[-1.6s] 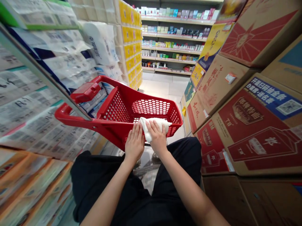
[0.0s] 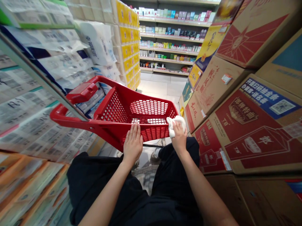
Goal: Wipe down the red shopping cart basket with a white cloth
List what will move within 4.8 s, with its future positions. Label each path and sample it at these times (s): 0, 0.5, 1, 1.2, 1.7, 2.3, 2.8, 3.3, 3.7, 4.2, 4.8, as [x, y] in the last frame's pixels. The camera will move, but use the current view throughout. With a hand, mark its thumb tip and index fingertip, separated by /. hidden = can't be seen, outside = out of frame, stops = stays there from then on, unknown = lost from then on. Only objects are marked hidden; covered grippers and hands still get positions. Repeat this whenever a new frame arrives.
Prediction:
white cloth: [176, 125] [154, 128] [178, 125] [167, 127] [169, 127] [160, 127] [171, 127] [167, 127] [156, 127] [177, 125] [164, 127]
right hand: [175, 133]/[172, 122] [153, 136]/[147, 123] [178, 133]/[176, 122] [162, 135]/[159, 122] [166, 134]/[162, 123] [155, 136]/[152, 122] [169, 134]/[165, 123] [162, 136]/[159, 122] [154, 135]/[148, 124] [176, 134]/[174, 122] [161, 135]/[156, 124]

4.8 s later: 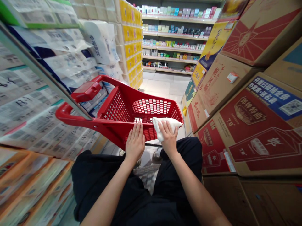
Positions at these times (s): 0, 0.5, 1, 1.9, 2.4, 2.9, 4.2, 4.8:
red shopping cart: [134, 114] [134, 114] [135, 114] [144, 106] [153, 101] [148, 101] [133, 108] [131, 108]
white cloth: [166, 126] [175, 126] [165, 126] [184, 119] [173, 124] [161, 123] [155, 130] [156, 131]
left hand: [144, 136]/[142, 124] [144, 136]/[142, 124] [143, 136]/[143, 124] [148, 125]/[148, 113] [155, 117]/[158, 111] [135, 118]/[138, 115] [122, 147]/[125, 134] [127, 148]/[125, 135]
right hand: [164, 134]/[158, 123] [173, 134]/[170, 122] [163, 132]/[158, 122] [183, 124]/[181, 117] [170, 131]/[166, 120] [159, 129]/[153, 120] [155, 140]/[150, 128] [156, 139]/[150, 131]

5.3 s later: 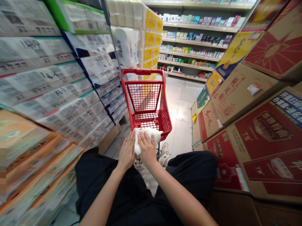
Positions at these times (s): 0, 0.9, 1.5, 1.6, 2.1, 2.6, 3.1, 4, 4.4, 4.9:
white cloth: [147, 137] [147, 138] [166, 133] [157, 136] [166, 134] [151, 137] [166, 132] [165, 134] [162, 133] [160, 136]
right hand: [141, 145]/[138, 134] [140, 145]/[137, 136] [164, 142]/[161, 132] [152, 144]/[149, 134] [164, 141]/[160, 133] [147, 145]/[143, 135] [167, 140]/[163, 131] [163, 141]/[159, 133] [160, 143]/[156, 133] [159, 143]/[155, 134]

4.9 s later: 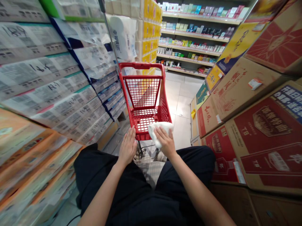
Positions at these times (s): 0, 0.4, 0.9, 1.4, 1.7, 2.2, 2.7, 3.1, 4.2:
white cloth: [159, 131] [162, 130] [155, 132] [158, 132] [147, 134] [166, 127] [151, 133] [167, 127] [156, 132]
right hand: [159, 138]/[154, 130] [160, 138]/[156, 129] [154, 139]/[149, 131] [153, 138]/[150, 130] [143, 140]/[138, 133] [165, 136]/[162, 127] [149, 140]/[144, 132] [166, 135]/[163, 126] [151, 139]/[147, 130]

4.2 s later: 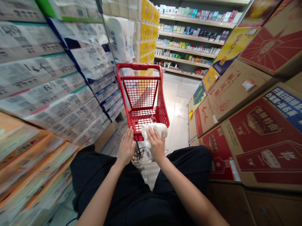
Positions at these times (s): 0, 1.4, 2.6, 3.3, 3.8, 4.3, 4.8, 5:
white cloth: [154, 132] [158, 131] [166, 126] [162, 130] [147, 133] [165, 128] [143, 134] [146, 134]
right hand: [149, 139]/[145, 130] [157, 137]/[152, 130] [166, 132]/[163, 125] [160, 136]/[155, 129] [143, 139]/[139, 131] [165, 135]/[161, 128] [137, 140]/[134, 131] [141, 140]/[138, 133]

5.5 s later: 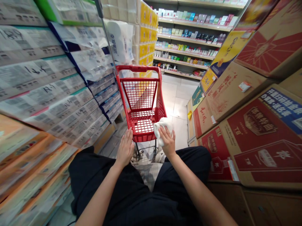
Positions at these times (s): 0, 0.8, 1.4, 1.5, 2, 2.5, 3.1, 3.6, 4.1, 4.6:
red shopping cart: [141, 105] [140, 104] [141, 104] [141, 104] [143, 104] [151, 100] [155, 106] [156, 108] [153, 109] [151, 107]
white cloth: [163, 129] [166, 127] [148, 134] [156, 132] [165, 127] [150, 125] [127, 128] [125, 132] [159, 118] [137, 131]
right hand: [161, 136]/[158, 128] [166, 134]/[163, 127] [146, 140]/[141, 133] [155, 138]/[151, 131] [165, 132]/[161, 127] [148, 130]/[144, 123] [121, 133]/[120, 127] [120, 140]/[117, 131] [158, 125]/[152, 117] [134, 140]/[129, 131]

